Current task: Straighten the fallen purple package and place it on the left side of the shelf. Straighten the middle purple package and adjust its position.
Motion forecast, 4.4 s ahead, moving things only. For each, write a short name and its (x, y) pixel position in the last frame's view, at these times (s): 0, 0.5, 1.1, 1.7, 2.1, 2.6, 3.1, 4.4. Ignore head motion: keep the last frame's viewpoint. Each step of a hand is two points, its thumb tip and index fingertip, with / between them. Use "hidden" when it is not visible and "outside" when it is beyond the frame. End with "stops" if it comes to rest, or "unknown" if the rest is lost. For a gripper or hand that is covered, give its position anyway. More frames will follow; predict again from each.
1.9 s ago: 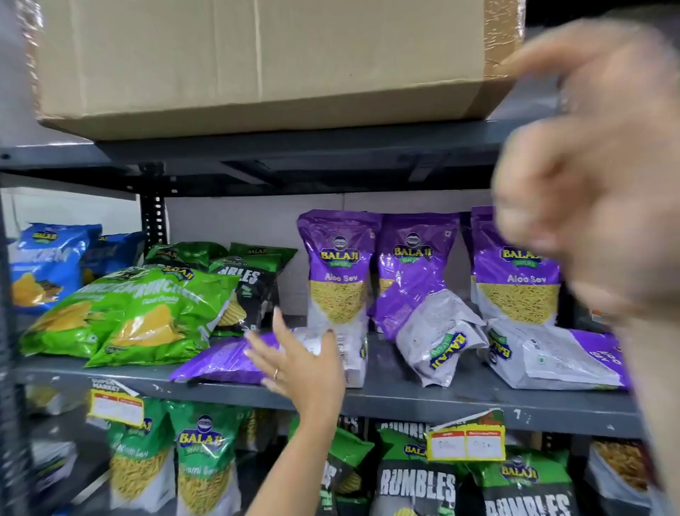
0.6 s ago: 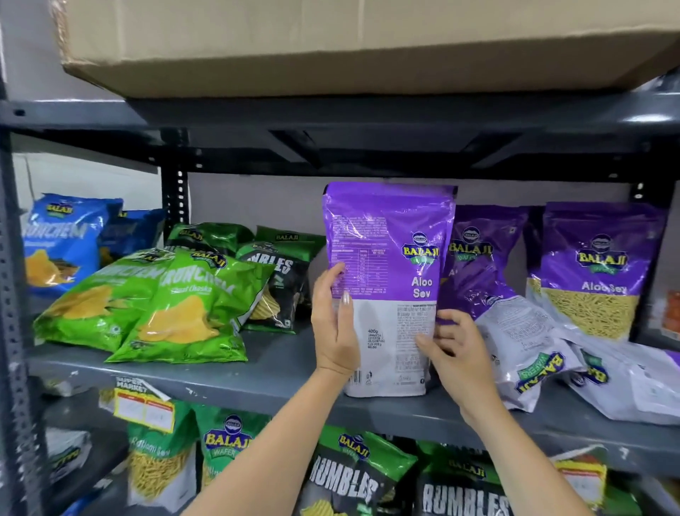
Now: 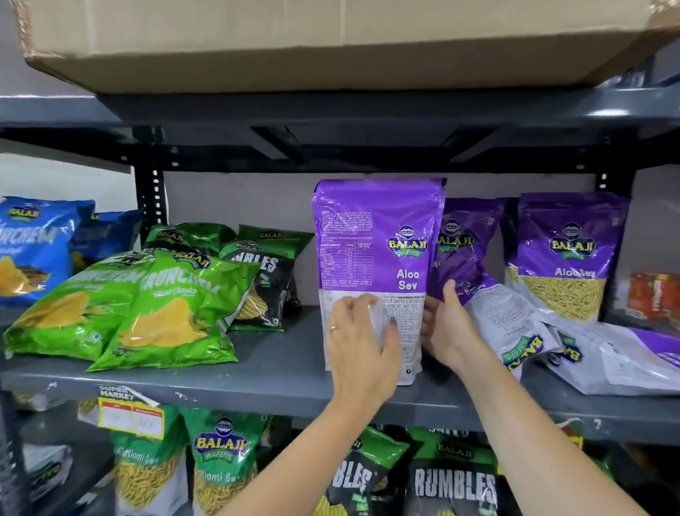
purple Aloo Sev pouch: (376, 281) (382, 284) (365, 276) stops
purple Aloo Sev pouch: (497, 317) (497, 317) (497, 317) (494, 324) (496, 318) (496, 288) (494, 288) (468, 281)
left hand: (394, 320)/(377, 301) (409, 293)/(367, 292) (343, 278)/(342, 282) (535, 389)/(489, 314) (508, 377)/(497, 310) (509, 375)/(492, 324) (470, 377)/(478, 337) (443, 300)/(448, 300)
right hand: (448, 279)/(407, 297) (396, 304)/(411, 292) (356, 323)/(408, 286) (498, 299)/(524, 290) (518, 295)/(542, 281) (529, 302)/(566, 278) (519, 307)/(547, 285) (501, 311)/(528, 286)

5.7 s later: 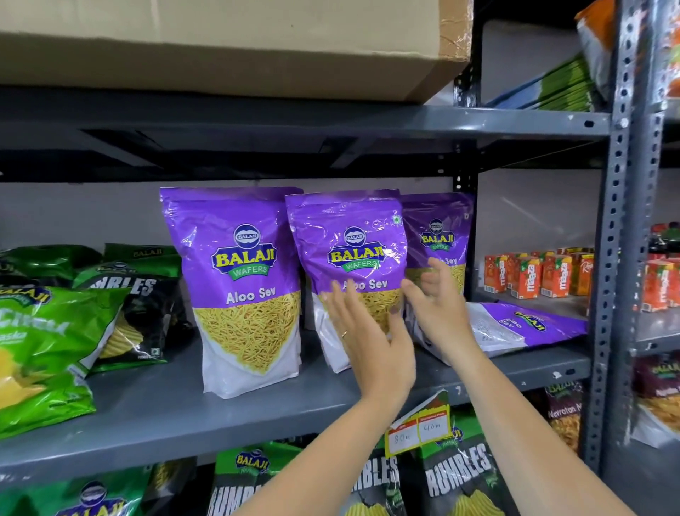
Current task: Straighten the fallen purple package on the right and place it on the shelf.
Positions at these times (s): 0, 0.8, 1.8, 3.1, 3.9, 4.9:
purple Aloo Sev pouch: (510, 328) (494, 328) (471, 268) (472, 272) (477, 266) (476, 267)
left hand: (389, 307)/(350, 278) (468, 305)/(453, 309) (477, 296)/(430, 262) (473, 292)/(457, 285) (463, 308)/(440, 298) (377, 313)/(335, 287)
right hand: (402, 282)/(425, 259) (498, 317)/(503, 329) (498, 292)/(523, 269) (479, 309)/(492, 268) (488, 279)/(511, 254) (389, 318)/(416, 274)

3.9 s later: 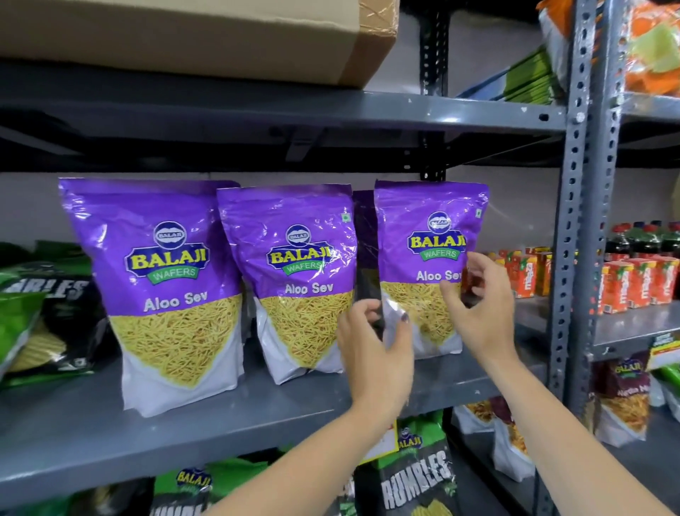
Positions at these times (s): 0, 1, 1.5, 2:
left hand: (407, 314)/(384, 303) (320, 320)/(277, 291) (164, 322)/(105, 298) (175, 340)/(107, 296)
right hand: (439, 282)/(464, 255) (334, 325)/(366, 276) (229, 329)/(253, 292) (169, 371)/(230, 293)

